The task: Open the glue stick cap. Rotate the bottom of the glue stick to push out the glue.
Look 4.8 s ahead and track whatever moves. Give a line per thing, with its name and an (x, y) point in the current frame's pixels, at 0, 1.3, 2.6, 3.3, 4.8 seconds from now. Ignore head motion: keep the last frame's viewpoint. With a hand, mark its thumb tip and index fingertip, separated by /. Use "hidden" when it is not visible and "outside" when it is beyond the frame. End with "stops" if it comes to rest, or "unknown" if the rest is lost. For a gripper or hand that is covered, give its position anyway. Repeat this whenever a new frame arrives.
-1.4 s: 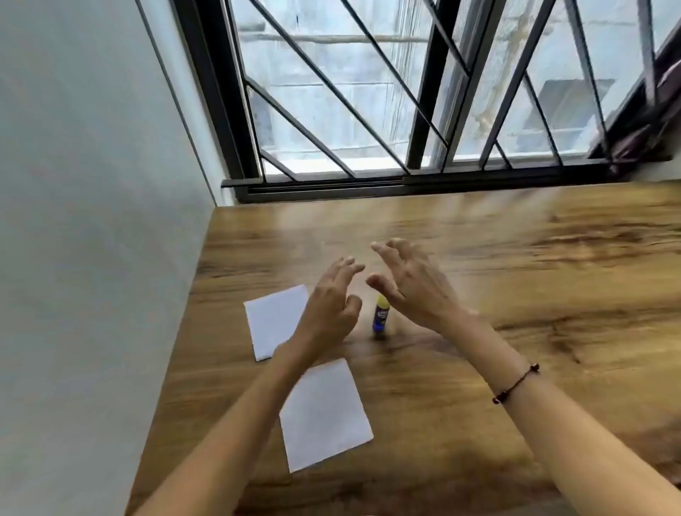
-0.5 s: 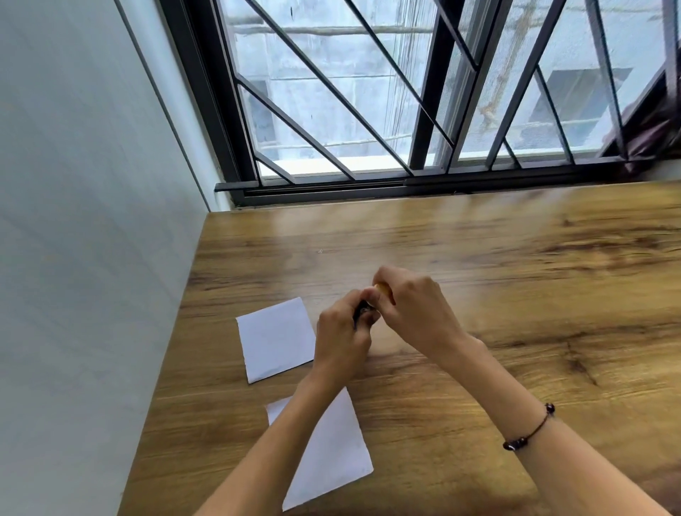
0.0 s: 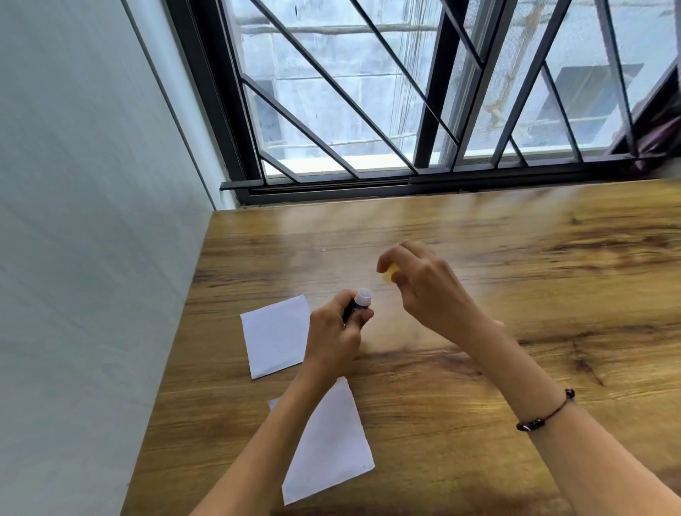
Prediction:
blue glue stick: (356, 306) (356, 290) (355, 288) (355, 291) (349, 291)
yellow glue stick cap: (392, 273) hidden (391, 318) stops
left hand: (367, 308)/(371, 303) (360, 282)/(365, 276) (358, 279)/(359, 267) (358, 282)/(360, 270) (350, 283)/(352, 268)
right hand: (399, 277)/(381, 268) (350, 322)/(357, 305) (357, 310)/(349, 307) (368, 301)/(345, 316) (365, 299)/(335, 311)

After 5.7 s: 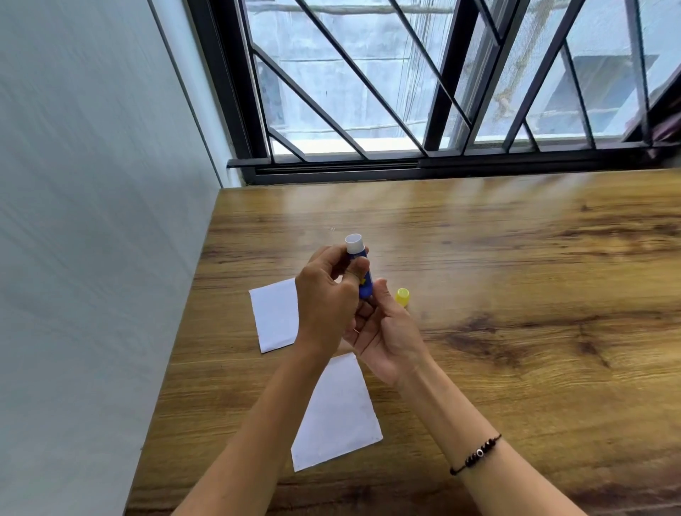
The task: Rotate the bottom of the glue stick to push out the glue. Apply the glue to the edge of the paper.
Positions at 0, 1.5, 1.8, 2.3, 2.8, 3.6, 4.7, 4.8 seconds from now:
blue glue stick: (361, 267) (357, 268) (360, 269) (358, 272) (354, 273) (344, 277) (338, 256) (331, 252)
left hand: (361, 260)/(362, 246) (358, 261)/(362, 251) (358, 263)/(364, 250) (356, 265)/(362, 253) (351, 265)/(357, 253) (343, 269)/(348, 259) (313, 316)/(308, 281) (317, 313)/(309, 275)
right hand: (376, 277)/(345, 285) (370, 279)/(342, 281) (375, 278)/(356, 294) (372, 280)/(351, 295) (367, 282)/(346, 297) (360, 288)/(336, 301) (337, 248)/(337, 252) (327, 244)/(332, 246)

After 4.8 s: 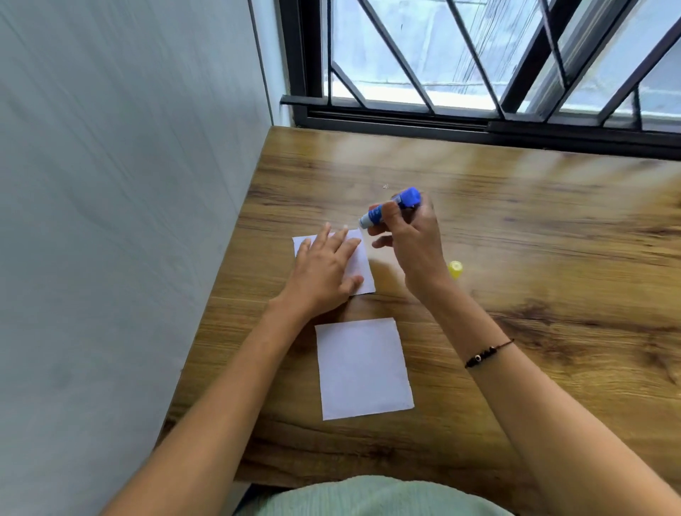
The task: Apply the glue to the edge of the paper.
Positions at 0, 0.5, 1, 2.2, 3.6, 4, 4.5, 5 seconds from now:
blue glue stick: (389, 210) (375, 214) (356, 212) (365, 237) (391, 258) (391, 251) (385, 246) (389, 240)
white paper square: (334, 264) (332, 270) (331, 272) (334, 272) (330, 275) (331, 282) (332, 284) (329, 288)
left hand: (361, 272)/(357, 231) (367, 274)/(349, 228) (361, 286)/(336, 229) (364, 285)/(337, 230) (360, 265)/(318, 239) (345, 258)/(304, 264) (345, 285)/(350, 257) (338, 304)/(341, 260)
right hand: (387, 201)/(391, 203) (365, 221)/(375, 205) (352, 220)/(357, 197) (362, 246)/(364, 220) (383, 267)/(391, 244) (383, 259)/(391, 238) (378, 254)/(385, 233) (381, 248)/(388, 228)

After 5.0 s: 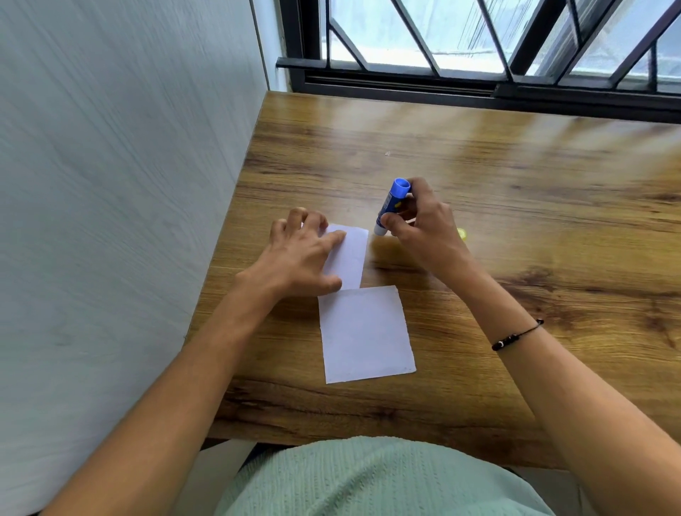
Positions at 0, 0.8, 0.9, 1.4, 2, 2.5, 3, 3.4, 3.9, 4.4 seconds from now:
blue glue stick: (392, 206) (371, 189) (369, 187) (362, 186) (368, 210) (374, 233) (387, 242) (395, 236) (397, 207) (389, 185)
white paper square: (330, 255) (335, 246) (335, 247) (335, 246) (334, 246) (334, 246) (333, 247) (327, 237) (336, 241) (348, 246)
left hand: (340, 273)/(342, 229) (360, 251)/(338, 219) (362, 252)/(345, 216) (361, 255)/(347, 215) (361, 255)/(346, 214) (360, 255)/(345, 214) (359, 256)/(342, 213) (352, 239)/(320, 217) (367, 216)/(338, 221) (366, 227)/(358, 210)
right hand: (383, 215)/(391, 194) (365, 197)/(373, 175) (362, 195)/(370, 173) (358, 196)/(365, 170) (364, 221)/(368, 194) (370, 244)/(372, 215) (379, 250)/(386, 225) (386, 245)/(396, 220) (389, 215)/(398, 194) (384, 195)/(393, 175)

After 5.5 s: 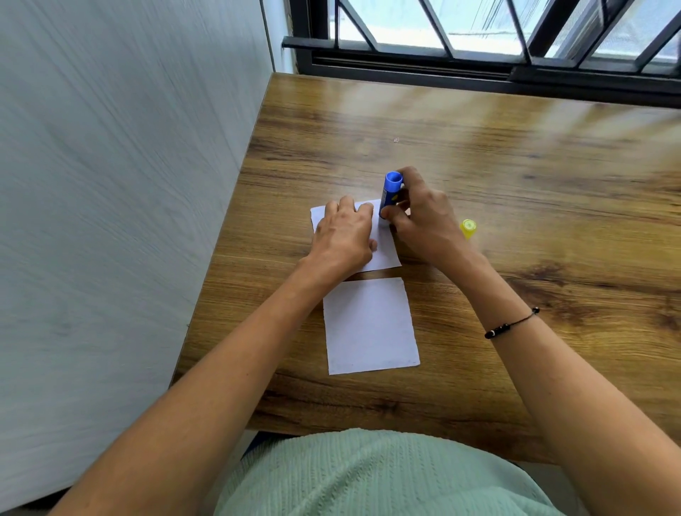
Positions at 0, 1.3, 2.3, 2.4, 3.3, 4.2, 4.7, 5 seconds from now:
blue glue stick: (389, 196) (422, 228) (424, 201) (422, 196) (385, 177) (391, 221) (427, 208) (436, 198)
white paper square: (355, 236) (351, 228) (352, 228) (348, 222) (350, 228) stops
left hand: (375, 235)/(367, 203) (370, 223)/(356, 202) (364, 226)/(363, 210) (365, 222)/(357, 206) (375, 231)/(361, 212) (372, 244)/(360, 217) stops
right hand: (386, 206)/(389, 181) (412, 236)/(421, 213) (413, 209)/(425, 190) (412, 204)/(424, 185) (382, 186)/(387, 161) (388, 231)/(390, 202) (409, 220)/(430, 190) (428, 199)/(457, 199)

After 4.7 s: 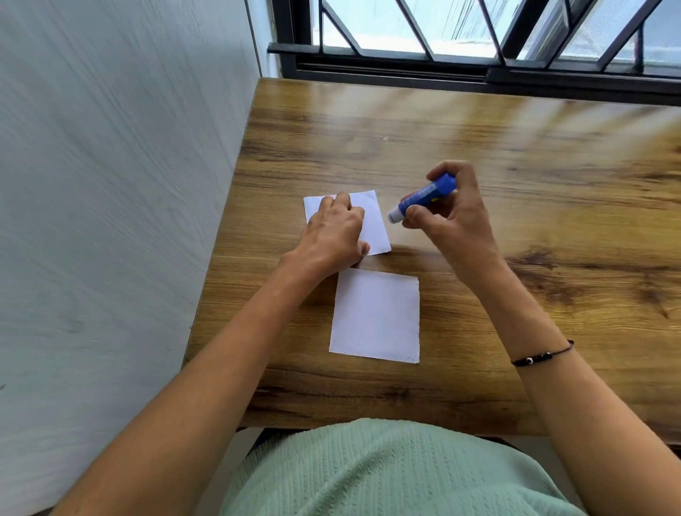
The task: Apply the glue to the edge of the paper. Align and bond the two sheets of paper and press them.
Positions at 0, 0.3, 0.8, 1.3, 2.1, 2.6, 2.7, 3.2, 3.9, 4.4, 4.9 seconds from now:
blue glue stick: (424, 198) (431, 188) (414, 181) (415, 185) stops
white paper square: (347, 225) (347, 227) (347, 228) (347, 228) (347, 228) (346, 227) (347, 228) (355, 290) (387, 324) (393, 321) (398, 320)
white paper square: (376, 315) (376, 315) (376, 315) (376, 315) (375, 315) (374, 315) (389, 312) (425, 287) (363, 289) stops
left hand: (370, 239)/(356, 214) (370, 242)/(358, 214) (371, 242)/(357, 212) (371, 242)/(357, 214) (370, 243)/(357, 212) (369, 243)/(356, 213) (368, 243)/(356, 214) (368, 307)/(366, 285) (300, 289)/(304, 254) (313, 289)/(306, 251) (323, 295)/(308, 251)
right hand: (407, 211)/(426, 181) (423, 190)/(451, 188) (406, 193)/(405, 169) (409, 195)/(411, 182) (386, 289)/(401, 255) (401, 273)/(399, 270) (410, 267)/(407, 266) (439, 245)/(440, 249) (366, 245)/(367, 252) (360, 242)/(360, 248) (359, 243)/(358, 246)

